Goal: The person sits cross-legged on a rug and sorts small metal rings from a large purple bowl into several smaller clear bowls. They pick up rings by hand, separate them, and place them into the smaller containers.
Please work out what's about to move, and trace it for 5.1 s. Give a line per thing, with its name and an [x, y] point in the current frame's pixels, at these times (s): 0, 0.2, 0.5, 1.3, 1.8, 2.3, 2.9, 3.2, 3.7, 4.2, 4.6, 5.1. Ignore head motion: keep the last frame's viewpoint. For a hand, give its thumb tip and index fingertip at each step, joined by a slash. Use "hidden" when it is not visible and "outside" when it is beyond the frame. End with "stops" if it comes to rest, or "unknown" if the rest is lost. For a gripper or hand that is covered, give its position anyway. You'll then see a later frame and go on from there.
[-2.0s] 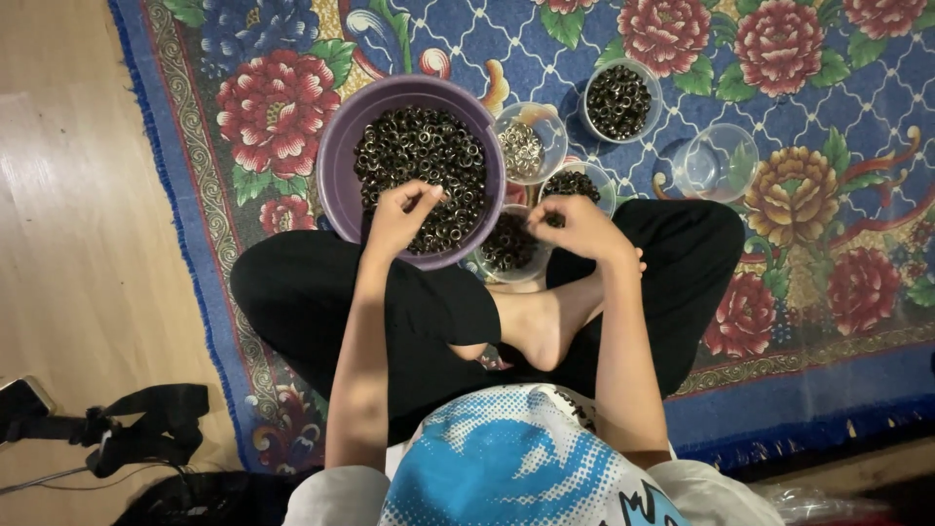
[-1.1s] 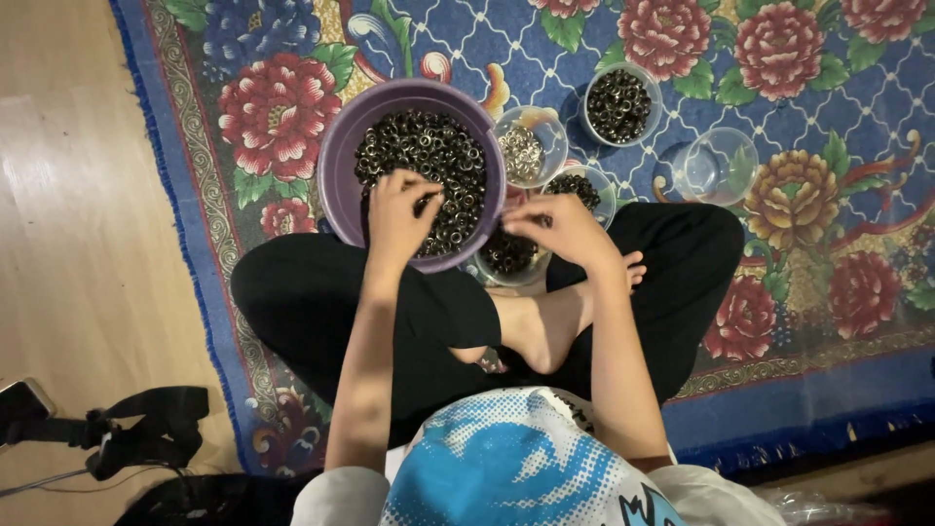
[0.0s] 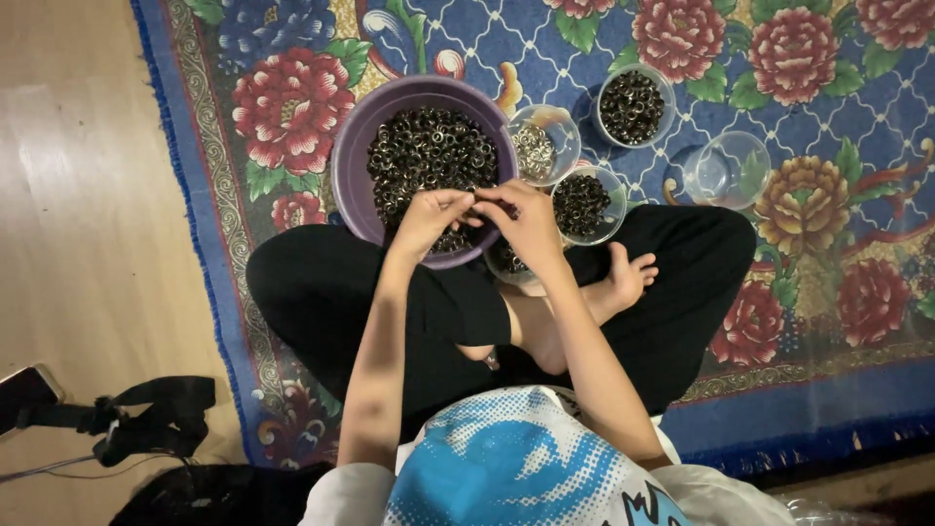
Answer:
small metal ring: hidden hidden hidden hidden [466, 192] [474, 203] [478, 208] hidden hidden hidden hidden hidden
small metal ring: hidden hidden hidden hidden hidden hidden hidden hidden [457, 191] [468, 203] [475, 205] [481, 204]
left hand: [475, 199]/[481, 199] [474, 205]/[479, 185] [473, 211]/[472, 185] [455, 200]/[450, 187] [451, 179]/[455, 179] [465, 199]/[476, 194] [463, 188]/[465, 194] [449, 185]/[445, 183] [453, 190]/[456, 181] [461, 201]/[467, 190] [470, 210]/[477, 188] [475, 212]/[478, 191]
right hand: [475, 207]/[475, 190] [494, 192]/[495, 179] [477, 217]/[469, 203] [511, 260]/[508, 242] [489, 211]/[481, 197] [475, 211]/[476, 190] [481, 216]/[475, 204] [520, 234]/[514, 234] [498, 244]/[501, 241] [471, 213]/[470, 192] [477, 209]/[479, 192] [489, 206]/[482, 195]

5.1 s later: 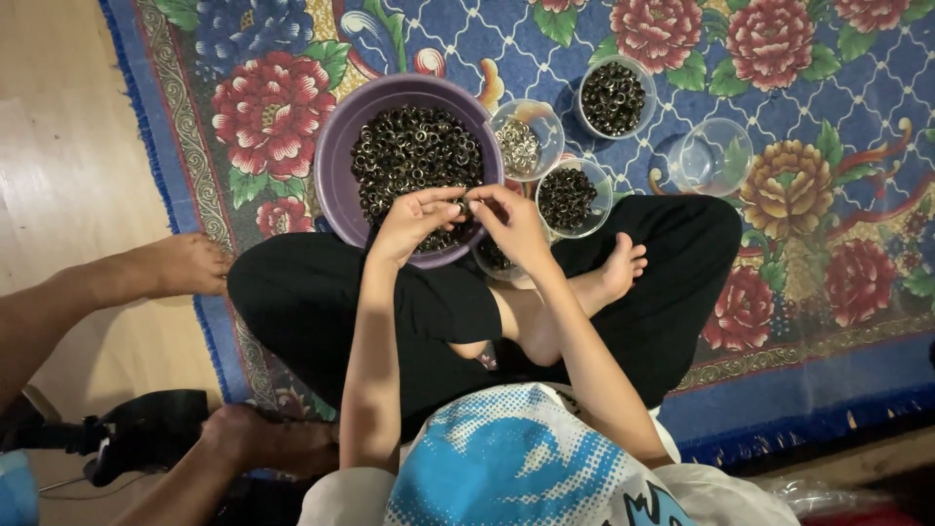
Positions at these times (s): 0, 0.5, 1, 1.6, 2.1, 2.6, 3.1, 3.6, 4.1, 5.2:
left hand: [459, 211]/[462, 190] [456, 205]/[454, 183] [466, 215]/[466, 185] [434, 194]/[434, 183] [433, 194]/[433, 190] [438, 187]/[441, 174] [444, 188]/[444, 174] [454, 200]/[453, 177] [433, 182]/[428, 168] [451, 193]/[459, 187]
right hand: [473, 205]/[465, 194] [475, 207]/[471, 200] [469, 212]/[469, 201] [511, 217]/[513, 216] [516, 226]/[515, 223] [513, 231]/[510, 220] [501, 201]/[497, 199] [454, 210]/[447, 190] [488, 197]/[486, 186] [480, 195]/[481, 174]

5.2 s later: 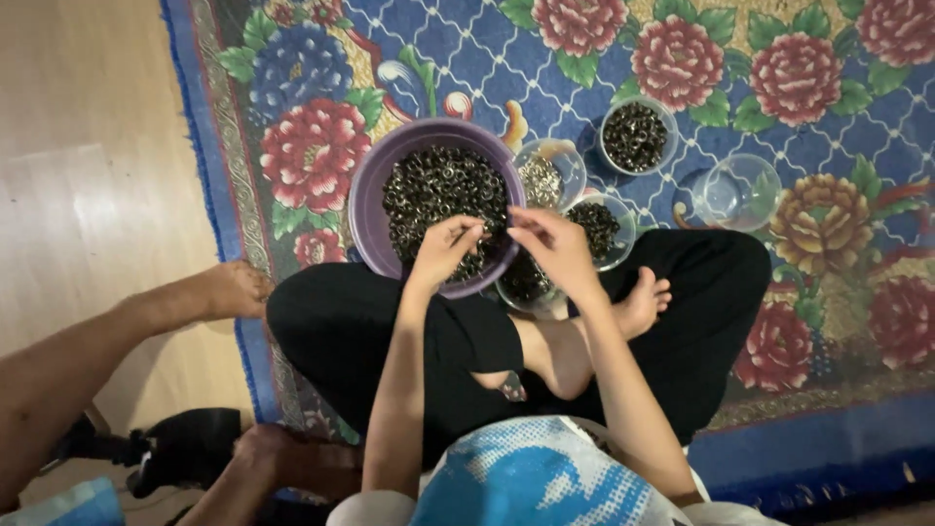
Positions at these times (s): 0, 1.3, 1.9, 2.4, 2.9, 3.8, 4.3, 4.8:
left hand: [478, 228]/[485, 222] [480, 233]/[483, 231] [475, 234]/[482, 232] [479, 232]/[485, 229] [480, 231]/[485, 228] [482, 231]/[488, 229] [493, 245]/[497, 233] [500, 247]/[502, 238]
right hand: [506, 230]/[507, 211] [533, 224]/[524, 210] [617, 225]/[620, 210] [606, 232]/[608, 219] [609, 235]/[608, 225] [604, 237]/[599, 231] [518, 253]/[517, 226] [511, 251]/[510, 241]

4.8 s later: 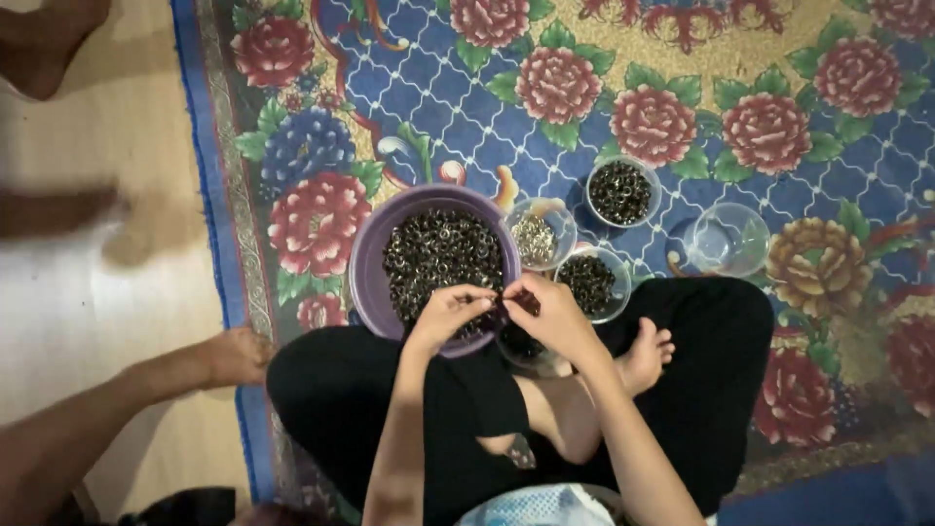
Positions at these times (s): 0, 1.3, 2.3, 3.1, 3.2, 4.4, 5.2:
left hand: [494, 302]/[495, 293] [461, 288]/[454, 289] [473, 280]/[469, 289] [467, 290]/[462, 284] [466, 294]/[462, 289] [479, 290]/[478, 294] [461, 294]/[453, 287]
right hand: [504, 306]/[502, 295] [524, 322]/[530, 307] [513, 307]/[510, 298] [510, 317]/[506, 315] [521, 326]/[518, 317] [487, 300]/[485, 275] [558, 267]/[553, 262]

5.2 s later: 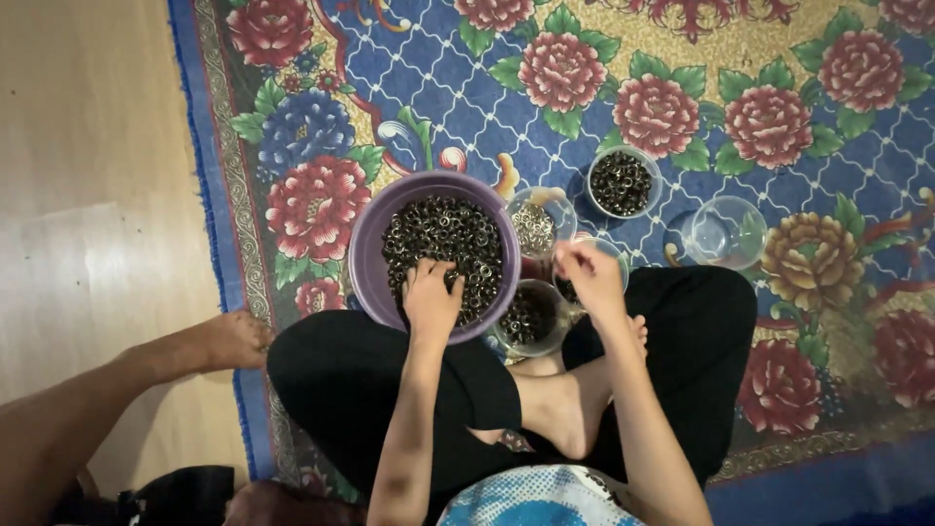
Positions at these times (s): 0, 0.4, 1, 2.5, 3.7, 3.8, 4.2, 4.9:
small metal ring: hidden [462, 264] [471, 266] [481, 270] [486, 274] [486, 274] [484, 273] [495, 271]
left hand: [460, 279]/[452, 271] [462, 264]/[463, 261] [471, 265]/[468, 247] [479, 273]/[481, 263] [484, 279]/[484, 267] [484, 279]/[484, 266] [482, 276]/[484, 265] [465, 264]/[473, 255]
right hand: [558, 253]/[552, 249] [517, 295]/[518, 284] [472, 279]/[470, 265] [483, 277]/[478, 262] [487, 282]/[485, 265] [489, 282]/[487, 266] [485, 282]/[488, 269] [505, 275]/[510, 272]

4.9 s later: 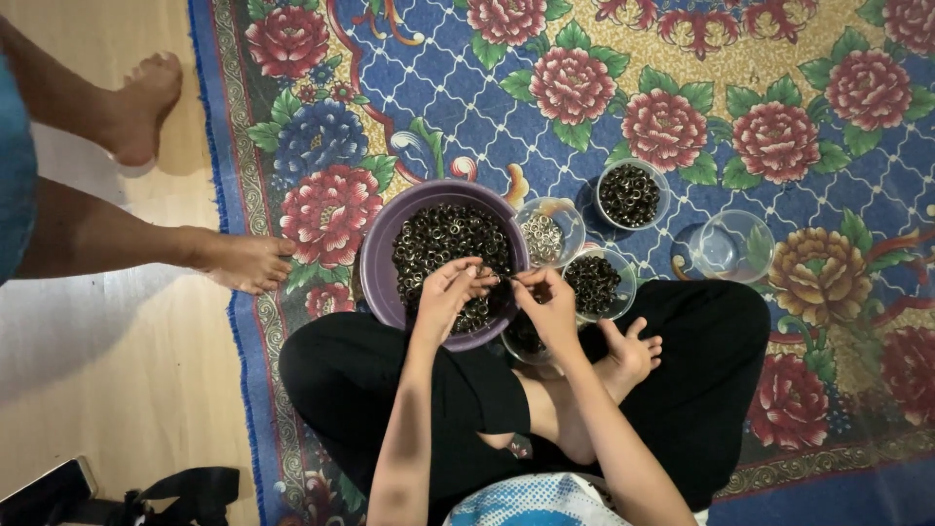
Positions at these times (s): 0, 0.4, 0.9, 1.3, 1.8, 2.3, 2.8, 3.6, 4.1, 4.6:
left hand: [474, 269]/[482, 261] [471, 268]/[479, 260] [480, 275]/[481, 262] [474, 271]/[467, 262] [474, 269]/[464, 260] [489, 278]/[481, 260] [493, 286]/[485, 259] [486, 281]/[489, 262] [494, 284]/[494, 267] [481, 274]/[477, 266]
right hand: [513, 282]/[518, 278] [496, 292]/[492, 283] [531, 263]/[526, 261] [586, 251]/[581, 248] [568, 310]/[569, 313] [559, 291]/[558, 286] [530, 285]/[528, 269] [512, 270]/[513, 272] [534, 282]/[531, 269] [533, 274]/[532, 263]

